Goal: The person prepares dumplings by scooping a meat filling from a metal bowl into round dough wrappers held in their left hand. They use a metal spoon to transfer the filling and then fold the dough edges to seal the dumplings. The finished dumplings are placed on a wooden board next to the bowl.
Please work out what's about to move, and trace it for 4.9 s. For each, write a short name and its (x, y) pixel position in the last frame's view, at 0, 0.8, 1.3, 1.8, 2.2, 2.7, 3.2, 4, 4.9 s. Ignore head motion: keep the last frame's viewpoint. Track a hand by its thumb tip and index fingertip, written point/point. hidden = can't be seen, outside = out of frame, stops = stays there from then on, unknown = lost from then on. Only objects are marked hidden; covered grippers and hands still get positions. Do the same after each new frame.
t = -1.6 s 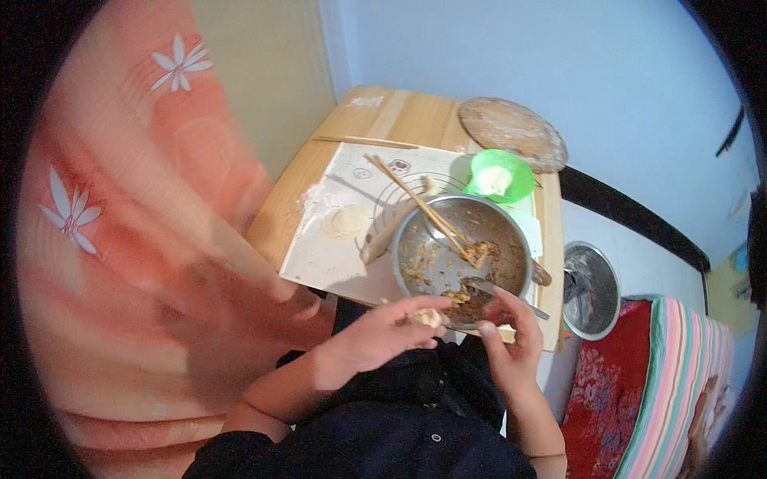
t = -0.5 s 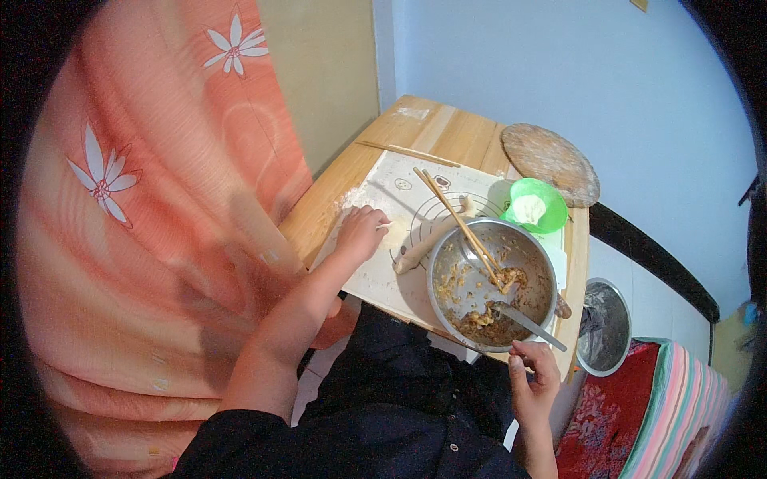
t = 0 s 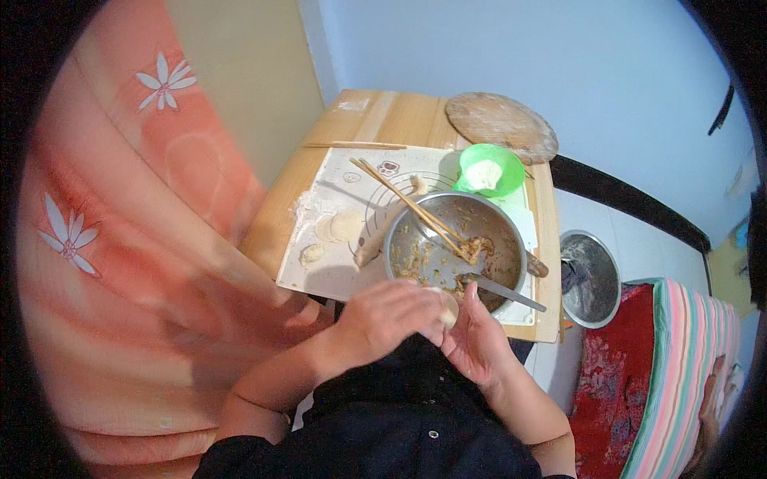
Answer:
dumpling wrapper: (445, 311) (401, 275) (370, 273) (371, 274) (373, 286) (376, 289) (394, 323) (405, 330) (400, 324)
flat metal filling spoon: (501, 291) (501, 291) (501, 283) (488, 276) (492, 290) (489, 302) (478, 312) (447, 345) (454, 307)
left hand: (422, 316)/(437, 300) (383, 263)/(407, 262) (353, 266)/(375, 261) (354, 271)/(376, 269) (358, 285)/(382, 284) (360, 286)/(387, 286) (383, 315)/(409, 315) (383, 306)/(423, 313) (378, 310)/(412, 315)
right hand: (473, 283)/(429, 288) (510, 323)/(501, 316) (518, 294)/(516, 282) (511, 292)/(507, 285) (532, 296)/(524, 297) (523, 295)/(508, 302) (514, 310)/(496, 313) (486, 383)/(480, 365) (488, 327)/(481, 319)

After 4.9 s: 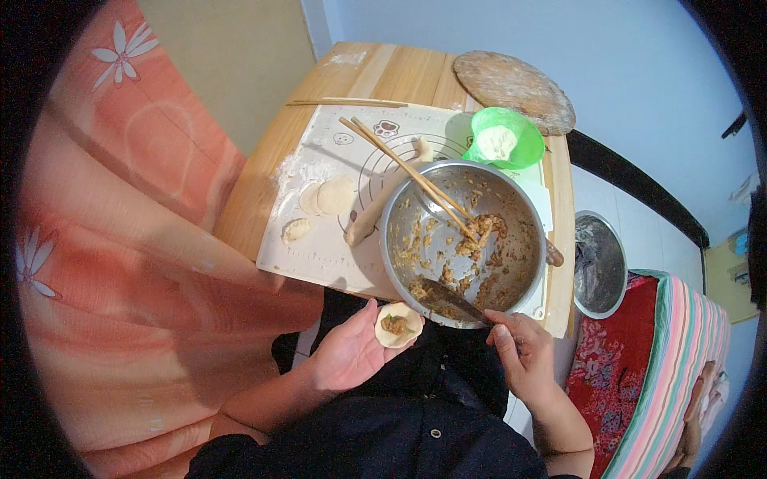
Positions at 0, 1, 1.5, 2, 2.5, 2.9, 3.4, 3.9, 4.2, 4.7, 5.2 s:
dumpling wrapper: (398, 326) (397, 332) (400, 326) (405, 337) (407, 337) (413, 330) (424, 316) (424, 314) (424, 312) (451, 324) (450, 327)
flat metal filling spoon: (461, 304) (450, 351) (496, 327) (491, 331) (499, 335) (499, 339) (487, 345) (494, 331) (515, 298) (472, 244) (472, 244)
left hand: (372, 299)/(411, 305) (366, 303)/(410, 307) (376, 293)/(419, 298) (388, 301)/(430, 316) (390, 301)/(431, 317) (394, 298)/(433, 309) (401, 281)/(443, 289) (401, 277)/(446, 286) (395, 281)/(442, 284) (428, 299)/(469, 297) (450, 328)/(468, 302)
right hand: (498, 327)/(491, 315) (500, 388)/(490, 371) (554, 364)/(540, 346) (552, 349)/(532, 337) (556, 358)/(539, 343) (557, 367)/(541, 349) (542, 391)/(529, 369) (555, 365)/(548, 353) (552, 309)/(549, 294) (467, 362)/(455, 350) (454, 360)/(453, 353)

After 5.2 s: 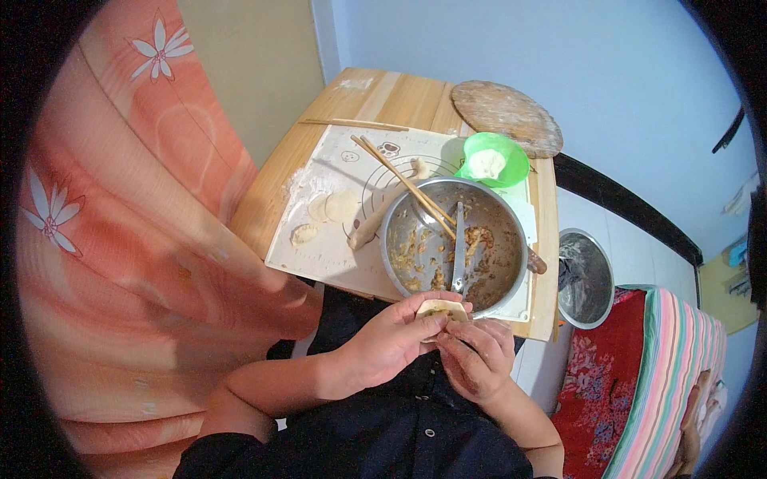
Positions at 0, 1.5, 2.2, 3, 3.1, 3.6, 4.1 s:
dumpling wrapper: (441, 315) (438, 314) (435, 322) (443, 332) (443, 333) (451, 336) (454, 334)
left hand: (441, 314)/(457, 295) (436, 331)/(443, 289) (438, 340)/(445, 302) (446, 353)/(455, 311) (447, 353)/(454, 318) (451, 355)/(455, 334) (452, 351)/(459, 335)
right hand: (444, 348)/(444, 336) (460, 332)/(467, 318) (465, 336)/(467, 325) (469, 339)/(480, 317) (471, 340)/(481, 318) (471, 344)/(483, 325) (471, 346)/(477, 324)

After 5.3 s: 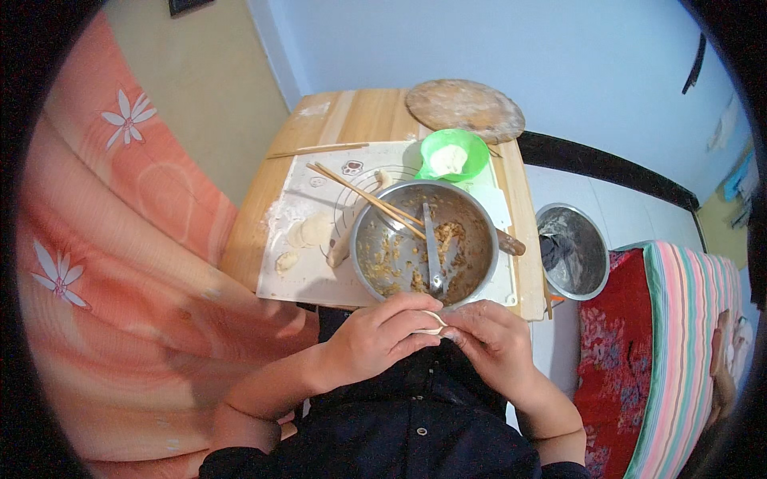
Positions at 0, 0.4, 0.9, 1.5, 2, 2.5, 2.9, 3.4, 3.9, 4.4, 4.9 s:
dumpling wrapper: (431, 323) (431, 306) (429, 308) (432, 311) (432, 313) (435, 315) (435, 317) (435, 317) (429, 304) (387, 252) (385, 234)
left hand: (434, 342)/(434, 320) (440, 327)/(444, 295) (439, 327)/(439, 293) (434, 324)/(443, 294) (435, 325)/(441, 290) (434, 325)/(442, 291) (431, 320)/(442, 294) (432, 318)/(446, 300) (427, 303)/(438, 294) (370, 237)/(398, 235) (371, 226)/(392, 216)
right hand: (449, 333)/(449, 314) (452, 320)/(453, 307) (447, 323)/(446, 308) (448, 323)/(454, 306) (447, 323)/(447, 311) (445, 322)/(441, 305) (448, 319)/(446, 306) (445, 313)/(443, 292) (434, 293)/(430, 268) (452, 165)/(451, 156) (446, 169)/(447, 164)

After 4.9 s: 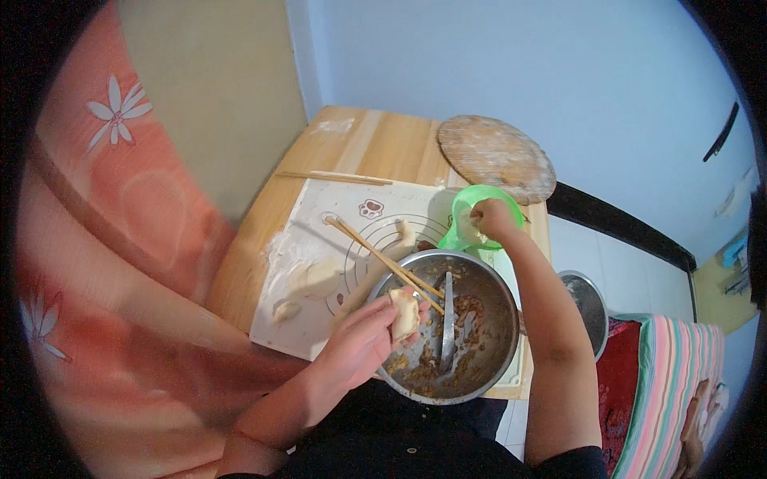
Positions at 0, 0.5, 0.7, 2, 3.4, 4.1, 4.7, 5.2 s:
dumpling wrapper: (404, 313) (433, 334) (437, 339) (426, 336) (431, 323) (443, 343) stops
left hand: (391, 305)/(413, 291) (429, 326)/(447, 316) (431, 326)/(447, 317) (419, 328)/(437, 308) (418, 322)/(431, 308) (436, 337)/(446, 322) (434, 340)/(447, 326) (441, 348)/(452, 330)
right hand: (470, 224)/(472, 218) (445, 311)/(440, 302) (442, 320)/(439, 310) (451, 323)/(453, 321) (455, 343)/(462, 352) (453, 336)/(453, 312) (451, 345)/(442, 322) (463, 353)/(454, 327)

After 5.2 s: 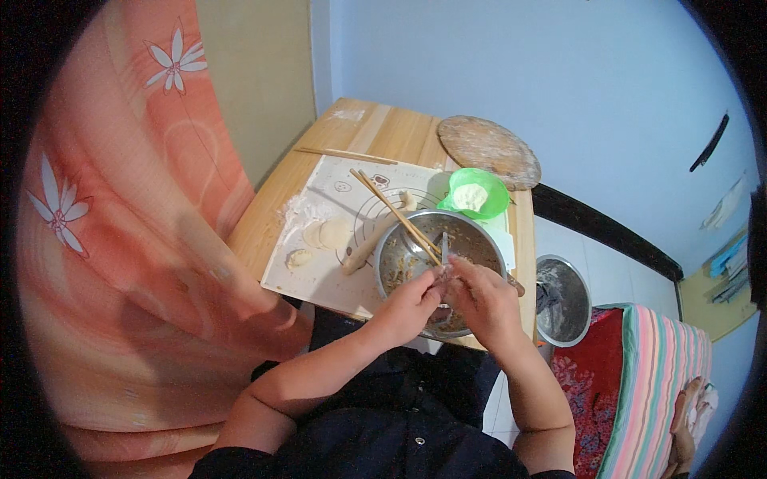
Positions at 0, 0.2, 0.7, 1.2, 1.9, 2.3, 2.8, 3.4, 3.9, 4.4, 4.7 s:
dumpling wrapper: (442, 285) (449, 282) (453, 289) (453, 288) (455, 287) (438, 293) (282, 245) hidden hidden hidden (295, 249)
dumpling wrapper: (336, 234) (336, 234) (336, 234) (336, 234) (336, 234) (336, 234) (336, 234) (336, 234) (340, 236) (329, 225) (452, 273)
left hand: (441, 286)/(450, 274) (442, 285)/(451, 270) (447, 294)/(451, 273) (451, 298)/(455, 275) (452, 298)/(456, 276) (439, 303)/(444, 275) (290, 246)/(279, 221) (334, 234)/(330, 224) (338, 242)/(336, 224) (331, 229)/(328, 224) (424, 276)/(434, 259)
right hand: (461, 287)/(454, 258) (464, 287)/(462, 259) (462, 288)/(463, 261) (463, 292)/(470, 264) (471, 299)/(483, 267) (466, 291)/(477, 260) (472, 297)/(476, 266) (475, 285)/(471, 287) (450, 275)/(450, 271) (457, 263)/(451, 266) (469, 256)/(431, 258)

